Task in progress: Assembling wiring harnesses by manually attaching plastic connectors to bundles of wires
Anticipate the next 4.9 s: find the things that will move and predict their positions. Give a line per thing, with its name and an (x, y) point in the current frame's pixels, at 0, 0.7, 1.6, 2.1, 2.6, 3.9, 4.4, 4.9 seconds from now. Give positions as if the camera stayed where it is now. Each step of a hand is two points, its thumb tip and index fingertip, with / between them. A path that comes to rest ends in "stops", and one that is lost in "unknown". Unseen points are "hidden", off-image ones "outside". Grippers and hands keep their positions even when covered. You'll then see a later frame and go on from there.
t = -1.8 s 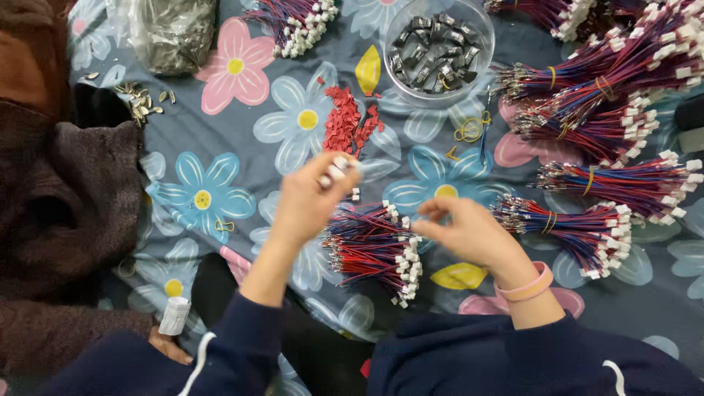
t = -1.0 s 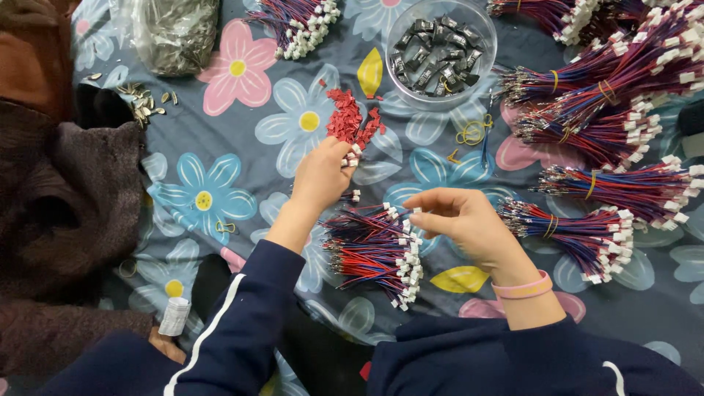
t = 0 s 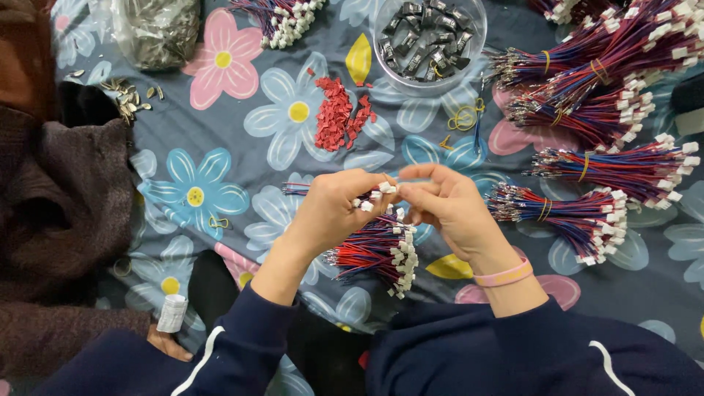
bunch of red and blue wires with white connectors: (373, 197) (377, 203) (365, 190) (338, 142) (349, 146) (375, 194) (378, 202) (309, 150)
red and blue wire with white connector: hidden hidden hidden (396, 213) (389, 191) (402, 195) (401, 207) hidden
left hand: (388, 194)/(394, 188) (390, 203)/(400, 194) (387, 190)/(393, 168) (324, 152)/(334, 140) (335, 149)/(348, 142) (395, 193)/(401, 175) (398, 203)/(399, 194) (327, 143)/(334, 146)
right hand: (404, 190)/(404, 177) (402, 191)/(397, 196) (402, 194)/(404, 199) (403, 220)/(410, 218) (397, 194)/(396, 183) (408, 184)/(402, 185) (402, 187)/(395, 187) (394, 225)/(402, 221)

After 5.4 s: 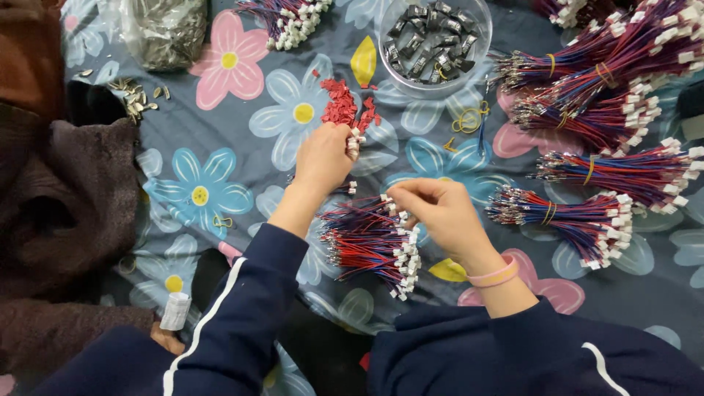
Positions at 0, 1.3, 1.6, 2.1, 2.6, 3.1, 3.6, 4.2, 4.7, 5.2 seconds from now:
bunch of red and blue wires with white connectors: (354, 142) (367, 195) (372, 200) (370, 206) (375, 205) (368, 198) (370, 195) (377, 114) (363, 109) (386, 134)
red and blue wire with white connector: (383, 198) (395, 202) (398, 204) (398, 210) (398, 211) (398, 204) (396, 210) hidden hidden hidden
red and blue wire with white connector: hidden hidden hidden hidden hidden hidden hidden (395, 209) (395, 195) (399, 178)
left hand: (346, 147)/(347, 144) (388, 201)/(396, 187) (390, 202)/(395, 183) (398, 202)/(397, 193) (398, 204)/(399, 194) (387, 206)/(393, 192) (388, 212)/(385, 213) (377, 123)/(368, 120) (371, 123)/(364, 123) (403, 144)/(396, 145)
right hand: (392, 193)/(389, 189) (400, 193)/(404, 167) (400, 184)/(397, 190) (401, 185)/(400, 195) (405, 185)/(406, 198) (403, 183)/(400, 185) (392, 196)/(392, 195) (405, 210)/(403, 209) (411, 188)/(407, 186) (422, 166)/(419, 168)

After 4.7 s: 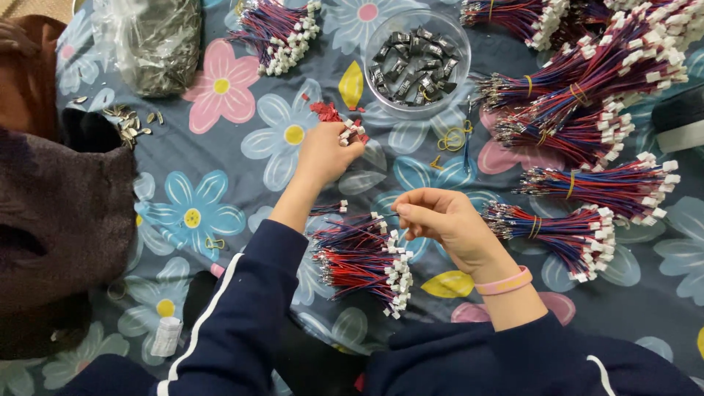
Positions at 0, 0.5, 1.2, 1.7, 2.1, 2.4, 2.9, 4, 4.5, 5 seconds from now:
bunch of red and blue wires with white connectors: (352, 132) (373, 157) (375, 205) (372, 216) (370, 221) (374, 221) (292, 171) (357, 159) (370, 189) (362, 194)
red and blue wire with white connector: (384, 216) (388, 199) (395, 214) (393, 219) (393, 224) (395, 227) hidden hidden hidden hidden
red and blue wire with white connector: hidden hidden hidden hidden hidden hidden (379, 225) (383, 210) stops
left hand: (360, 145)/(354, 145) (390, 166)/(384, 167) (385, 208)/(394, 189) (386, 216)/(391, 198) (388, 221)/(391, 207) (391, 219)/(393, 210) (322, 178)/(310, 157) (366, 166)/(357, 168) (394, 194)/(395, 187) (394, 192)/(392, 188)
right hand: (399, 209)/(395, 207) (409, 186)/(407, 188) (403, 199)/(405, 181) (394, 202)/(388, 206) (395, 207)/(392, 214) (399, 205)/(399, 215) (384, 231)/(388, 222) (400, 196)/(399, 196) stops

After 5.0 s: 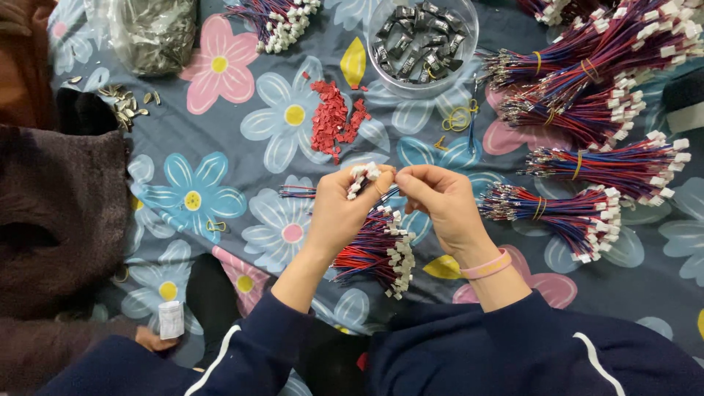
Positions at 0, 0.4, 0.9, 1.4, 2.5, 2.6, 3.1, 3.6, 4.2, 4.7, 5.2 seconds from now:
bunch of red and blue wires with white connectors: (362, 178) (364, 185) (364, 193) (364, 198) (330, 148) (336, 151) (339, 155) (344, 176) (321, 217) (318, 213) (334, 219)
red and blue wire with white connector: hidden hidden hidden hidden (367, 188) (365, 186) (372, 174) (371, 192) (363, 218) (358, 207) (363, 207)
left hand: (395, 177)/(393, 173) (386, 190)/(390, 178) (384, 200)/(390, 182) (387, 201)/(385, 198) (337, 157)/(326, 155) (342, 161)/(331, 157) (341, 166)/(331, 161) (372, 187)/(370, 168) (353, 222)/(350, 202) (348, 208)/(351, 194) (356, 218)/(360, 204)
right hand: (400, 178)/(398, 178) (396, 186)/(388, 183) (392, 189)/(388, 192) (395, 188)/(389, 189) (381, 191)/(379, 187) (379, 188)/(374, 185) (385, 173)/(386, 161) (374, 178)/(366, 183) (365, 210)/(362, 192) (361, 197)/(356, 198) (365, 197)/(362, 201)

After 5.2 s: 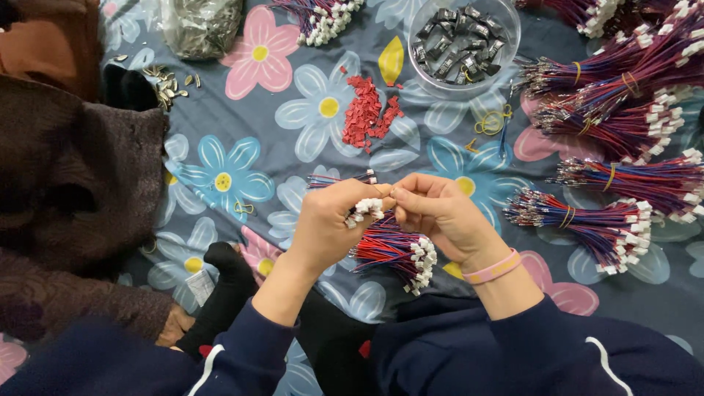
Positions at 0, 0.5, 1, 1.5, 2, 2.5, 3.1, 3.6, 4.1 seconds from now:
bunch of red and blue wires with white connectors: (364, 211) (304, 160) (366, 149) (383, 171) (373, 176) (379, 194) (380, 189) (361, 140) (378, 163)
left hand: (385, 212)/(391, 199) (331, 160)/(335, 160) (368, 156)/(361, 147) (390, 180)/(403, 166) (395, 182)/(398, 162) (385, 194)/(398, 172) (390, 183)/(402, 168) (357, 147)/(361, 140) (389, 171)/(392, 151)
right hand: (395, 193)/(390, 197) (424, 183)/(420, 179) (409, 196)/(406, 190) (404, 174)/(401, 178) (402, 178)/(396, 171) (399, 174)/(395, 175) (405, 171)/(399, 179) (394, 207)/(400, 204) (395, 169)/(390, 178)

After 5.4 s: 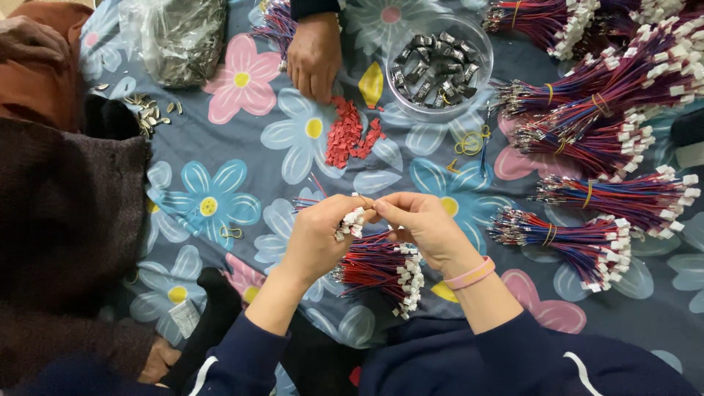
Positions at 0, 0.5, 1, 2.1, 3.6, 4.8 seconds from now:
bunch of red and blue wires with white connectors: (351, 222) (355, 225) (343, 206) (359, 153) (365, 173) (364, 217)
red and blue wire with white connector: hidden hidden hidden (376, 230) (379, 213) (393, 211)
left hand: (366, 217)/(373, 210) (370, 217)/(375, 215) (378, 218)/(373, 211) (362, 162)/(352, 153) (379, 184)/(372, 188) (388, 211)/(392, 202)
right hand: (373, 203)/(372, 207) (382, 204)/(381, 214) (376, 207)/(376, 214) (383, 223)/(377, 216) (396, 191)/(392, 192) (391, 199)/(388, 202)

